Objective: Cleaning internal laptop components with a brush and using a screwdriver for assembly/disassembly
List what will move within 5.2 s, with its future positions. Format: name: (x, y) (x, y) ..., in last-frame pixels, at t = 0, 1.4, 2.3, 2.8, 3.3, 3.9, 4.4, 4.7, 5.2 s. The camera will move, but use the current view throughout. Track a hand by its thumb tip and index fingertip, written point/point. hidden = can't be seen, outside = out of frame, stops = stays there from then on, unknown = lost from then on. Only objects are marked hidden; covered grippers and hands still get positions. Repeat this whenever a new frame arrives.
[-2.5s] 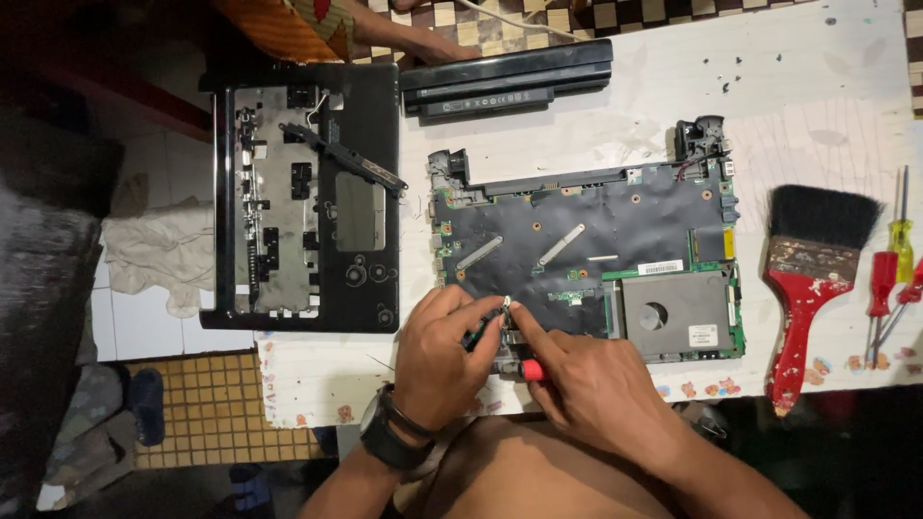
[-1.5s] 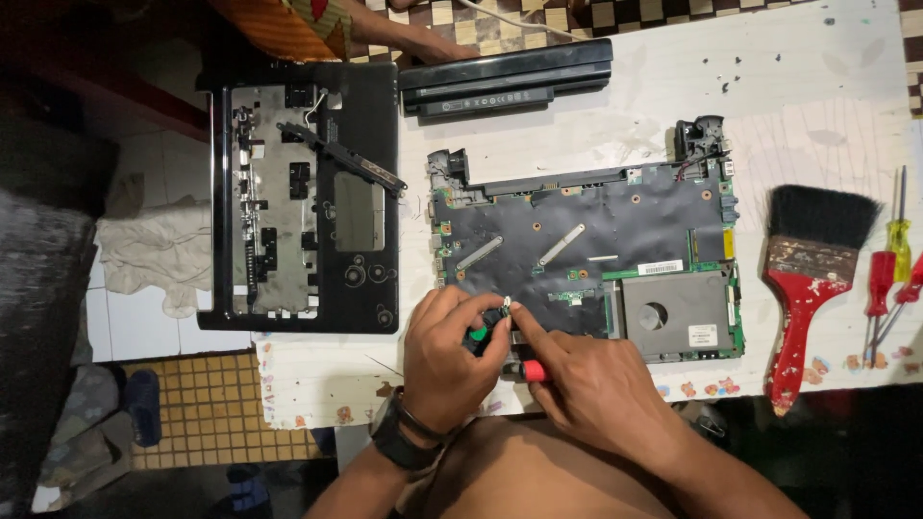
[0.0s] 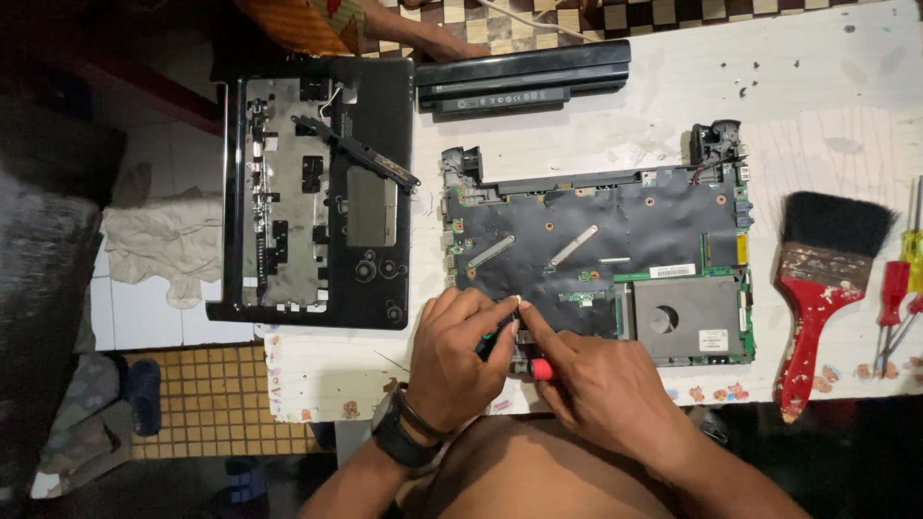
red-handled paintbrush: (819, 296) (819, 296) (819, 296) (819, 296) (819, 296) (800, 295) (818, 327) (702, 414) (478, 468)
red and black screwdriver: (541, 368) (562, 351) (532, 369) (788, 289) (761, 259) (741, 266) stops
left hand: (511, 322)/(517, 303) (489, 340)/(488, 306) (488, 349)/(486, 316) (488, 350)/(485, 316) (488, 349)/(485, 315) (486, 349)/(482, 317) (487, 350)/(483, 318) (502, 403)/(488, 324) (448, 387)/(483, 328)
right hand: (543, 373)/(525, 303) (570, 374)/(555, 304) (551, 380)/(522, 309) (771, 292)/(818, 268) (757, 260)/(789, 221) (799, 324)/(839, 310) (878, 352)/(840, 334) (766, 416)/(789, 354) (622, 361)/(611, 333)

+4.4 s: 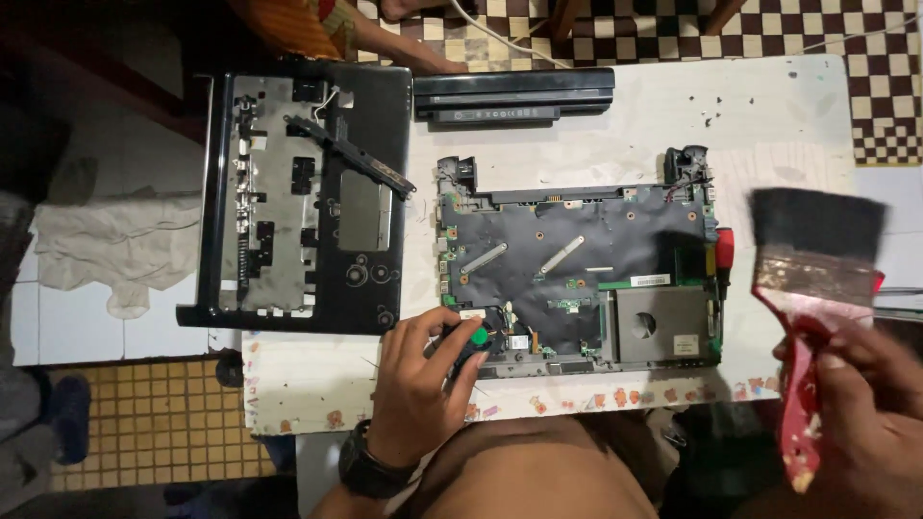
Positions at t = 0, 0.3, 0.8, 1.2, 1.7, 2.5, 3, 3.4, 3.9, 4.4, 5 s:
red-handled paintbrush: (812, 314) (751, 344) (611, 371) (577, 344) (590, 345) (592, 399) (575, 370) (597, 395) (575, 337) (581, 340) (610, 340)
left hand: (478, 354)/(476, 322) (492, 407)/(480, 329) (437, 393)/(476, 332) (445, 395)/(475, 331) (455, 400)/(474, 331) (468, 412)/(472, 331) (468, 412)/(473, 332) (462, 408)/(474, 332) (468, 412)/(474, 334) (474, 423)/(476, 331) (471, 410)/(476, 330)
right hand: (826, 352)/(793, 337) (742, 408)/(760, 352) (611, 362)/(600, 336) (581, 358)/(581, 340) (593, 346)/(585, 322) (588, 377)/(579, 364) (582, 359)/(582, 351) (593, 363)/(589, 366) (586, 337)/(572, 309) (588, 331)/(577, 308) (615, 338)/(605, 325)

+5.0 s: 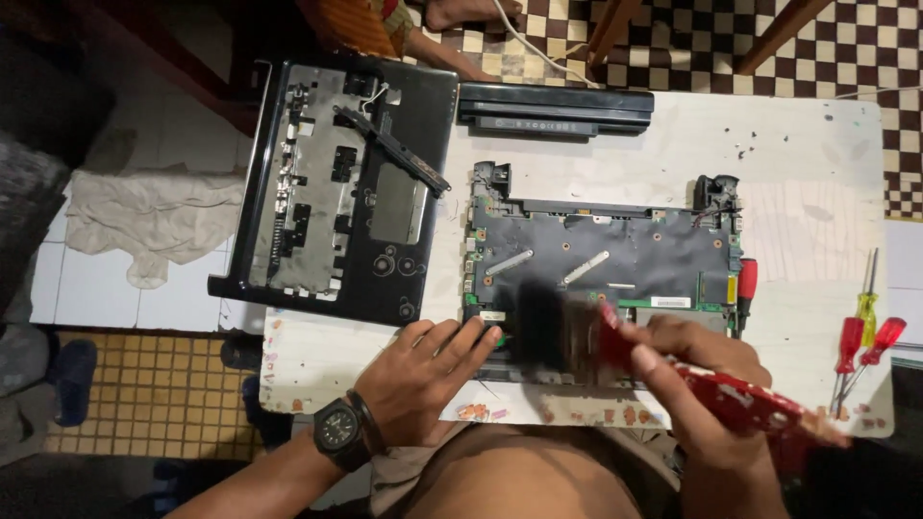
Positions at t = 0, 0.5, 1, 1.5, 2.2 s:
red-handled paintbrush: (637, 352) (631, 389) (642, 348) (695, 335) (723, 355)
right hand: (635, 354)/(626, 341) (625, 376)/(614, 373) (643, 338)/(632, 334) (690, 338)/(679, 317) (722, 363)/(712, 362)

